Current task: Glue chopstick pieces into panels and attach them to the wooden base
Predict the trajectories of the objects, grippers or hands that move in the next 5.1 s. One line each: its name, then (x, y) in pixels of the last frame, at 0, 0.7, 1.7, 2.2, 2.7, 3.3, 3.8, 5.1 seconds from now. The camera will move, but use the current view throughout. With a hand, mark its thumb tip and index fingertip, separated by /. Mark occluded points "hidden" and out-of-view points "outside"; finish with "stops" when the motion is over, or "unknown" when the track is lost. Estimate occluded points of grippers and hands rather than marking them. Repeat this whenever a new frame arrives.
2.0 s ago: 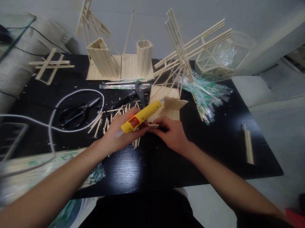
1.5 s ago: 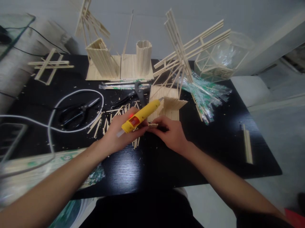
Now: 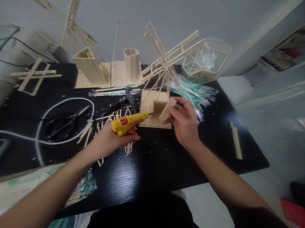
yellow hot glue gun: (129, 122) (129, 125) (125, 123) (125, 124) (123, 122) (119, 117) (96, 98) (108, 108)
small glued chopstick panel: (168, 110) (165, 111) (163, 114) (162, 115) (159, 117) (156, 122) (153, 127) (153, 125)
left hand: (140, 137)/(135, 134) (139, 136)/(137, 128) (129, 127)/(129, 136) (129, 128)/(126, 139) (127, 125)/(124, 137) (123, 119)/(120, 133) (104, 106)/(100, 106) (135, 156)/(140, 133)
right hand: (168, 108)/(173, 100) (166, 109)/(170, 101) (163, 111)/(165, 103) (161, 112)/(164, 104) (159, 115)/(161, 106) (155, 120)/(157, 110) (153, 125)/(155, 116) (152, 124)/(156, 114)

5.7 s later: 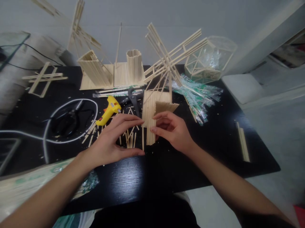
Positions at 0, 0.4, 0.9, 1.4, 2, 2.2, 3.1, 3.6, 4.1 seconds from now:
small glued chopstick panel: (151, 132) (150, 134) (149, 134) (148, 133) (145, 132) (145, 133) (143, 134) (143, 134) (147, 132)
left hand: (142, 152)/(143, 123) (143, 151)/(145, 122) (142, 151)/(145, 123) (143, 149)/(144, 120) (139, 134)/(141, 131) (139, 134)/(141, 132) (140, 135)/(142, 132) (138, 134)/(142, 133) (140, 132)/(140, 130)
right hand: (150, 131)/(155, 120) (149, 134)/(154, 123) (148, 136)/(153, 123) (148, 133)/(153, 123) (146, 136)/(146, 133) (147, 135)/(143, 130) (149, 137)/(139, 134) (149, 136)/(139, 134) (146, 135)/(151, 125)

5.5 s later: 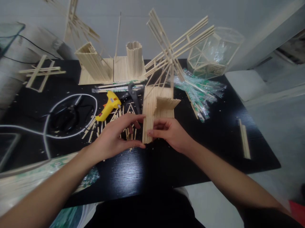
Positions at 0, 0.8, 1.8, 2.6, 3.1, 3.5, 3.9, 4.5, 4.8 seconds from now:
left hand: (144, 147)/(145, 117) (144, 147)/(146, 118) (137, 124)/(137, 123) (137, 128)/(138, 129) (140, 131)/(142, 128) (140, 130)/(140, 128) stops
right hand: (147, 135)/(147, 128) (145, 138)/(148, 130) (144, 137)/(145, 132) (144, 133)/(145, 128) (146, 130)/(144, 126) (147, 128)/(142, 127) (147, 129)/(142, 128) (147, 129)/(142, 128) (147, 129)/(141, 126)

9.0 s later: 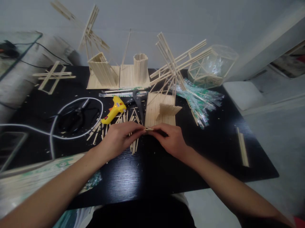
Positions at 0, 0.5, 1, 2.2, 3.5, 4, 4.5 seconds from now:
yellow hot glue gun: (116, 108) (116, 108) (116, 108) (116, 108) (114, 105) (123, 126) (124, 127)
left hand: (144, 132)/(145, 131) (145, 132)/(146, 131) (145, 132)/(146, 131) (141, 130)/(141, 125) (121, 111)/(120, 114) (124, 127)/(121, 139) (126, 129)/(119, 140)
right hand: (149, 133)/(149, 132) (149, 133)/(149, 132) (149, 132)/(148, 132) (150, 132)/(150, 130) (151, 129)/(153, 127) (155, 126)/(156, 126) (154, 128)/(155, 127)

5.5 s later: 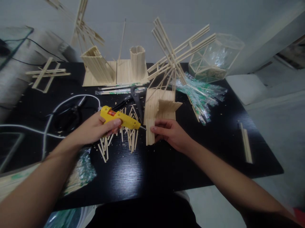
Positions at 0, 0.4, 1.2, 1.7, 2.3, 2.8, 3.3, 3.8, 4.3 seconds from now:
yellow hot glue gun: (119, 119) (116, 114) (114, 104) stops
left hand: (123, 122)/(114, 132) (120, 115)/(114, 127) (112, 114)/(110, 104) (111, 117)/(114, 115) (116, 135)/(117, 118) (120, 121)/(119, 120) (143, 121)/(140, 126) (145, 121)/(142, 127) (146, 122)/(142, 124)

